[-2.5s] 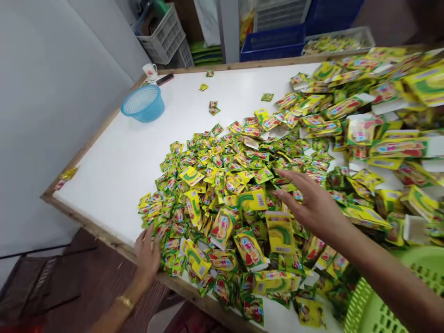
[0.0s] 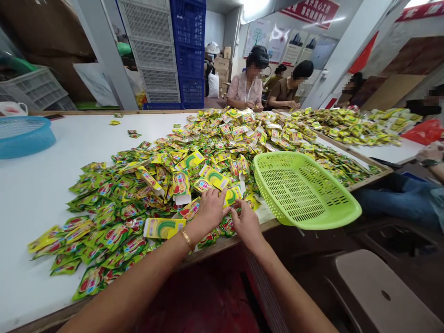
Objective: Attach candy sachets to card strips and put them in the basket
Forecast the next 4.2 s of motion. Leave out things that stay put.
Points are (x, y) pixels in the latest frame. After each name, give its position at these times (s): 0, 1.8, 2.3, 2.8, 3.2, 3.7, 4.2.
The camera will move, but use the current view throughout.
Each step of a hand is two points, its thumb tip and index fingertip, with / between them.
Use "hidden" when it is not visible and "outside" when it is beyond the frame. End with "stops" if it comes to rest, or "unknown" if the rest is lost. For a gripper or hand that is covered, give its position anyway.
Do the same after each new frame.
yellow watermelon candy card: (232, 196) hidden (213, 183) (215, 207) (214, 209) (212, 219) (212, 220)

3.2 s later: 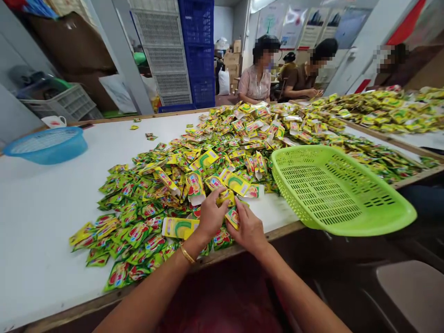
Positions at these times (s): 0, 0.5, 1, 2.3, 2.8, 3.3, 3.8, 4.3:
yellow watermelon candy card: (230, 209) (229, 219) (228, 220) (232, 221) (233, 221) (265, 209) (311, 190) (311, 190)
yellow watermelon candy card: (180, 228) (180, 228) (180, 228) (180, 228) (180, 228) (185, 231) (210, 224) (219, 218)
left hand: (226, 202)/(227, 190) (226, 208)/(227, 215) (225, 210)/(225, 216) (225, 215)/(230, 212) (230, 218)/(239, 203) (178, 242)/(188, 219) (202, 222)/(205, 216) (203, 240)/(203, 237)

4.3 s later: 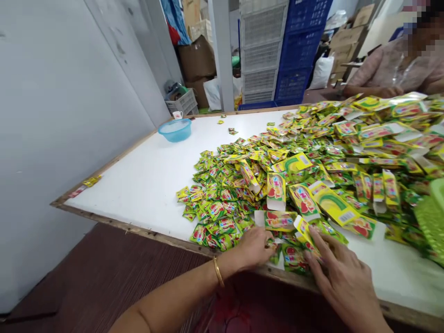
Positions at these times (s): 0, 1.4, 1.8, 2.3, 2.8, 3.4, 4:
yellow watermelon candy card: (309, 237) (262, 233) (294, 241) (294, 246) (293, 246) (287, 247) (291, 257)
small green candy sachet: hidden (227, 198) (243, 196) (266, 205) (270, 214) hidden hidden
left hand: (273, 247)/(273, 244) (236, 199)/(230, 192) (252, 195)/(245, 186) (273, 204)/(265, 195) (274, 218)/(275, 212) (275, 221)/(278, 222) (273, 233)/(280, 238)
right hand: (309, 251)/(308, 226) (261, 242)/(261, 218) (291, 229)/(276, 220) (294, 229)/(274, 231) (294, 228)/(279, 230) (293, 234)/(274, 221) (288, 243)/(270, 228)

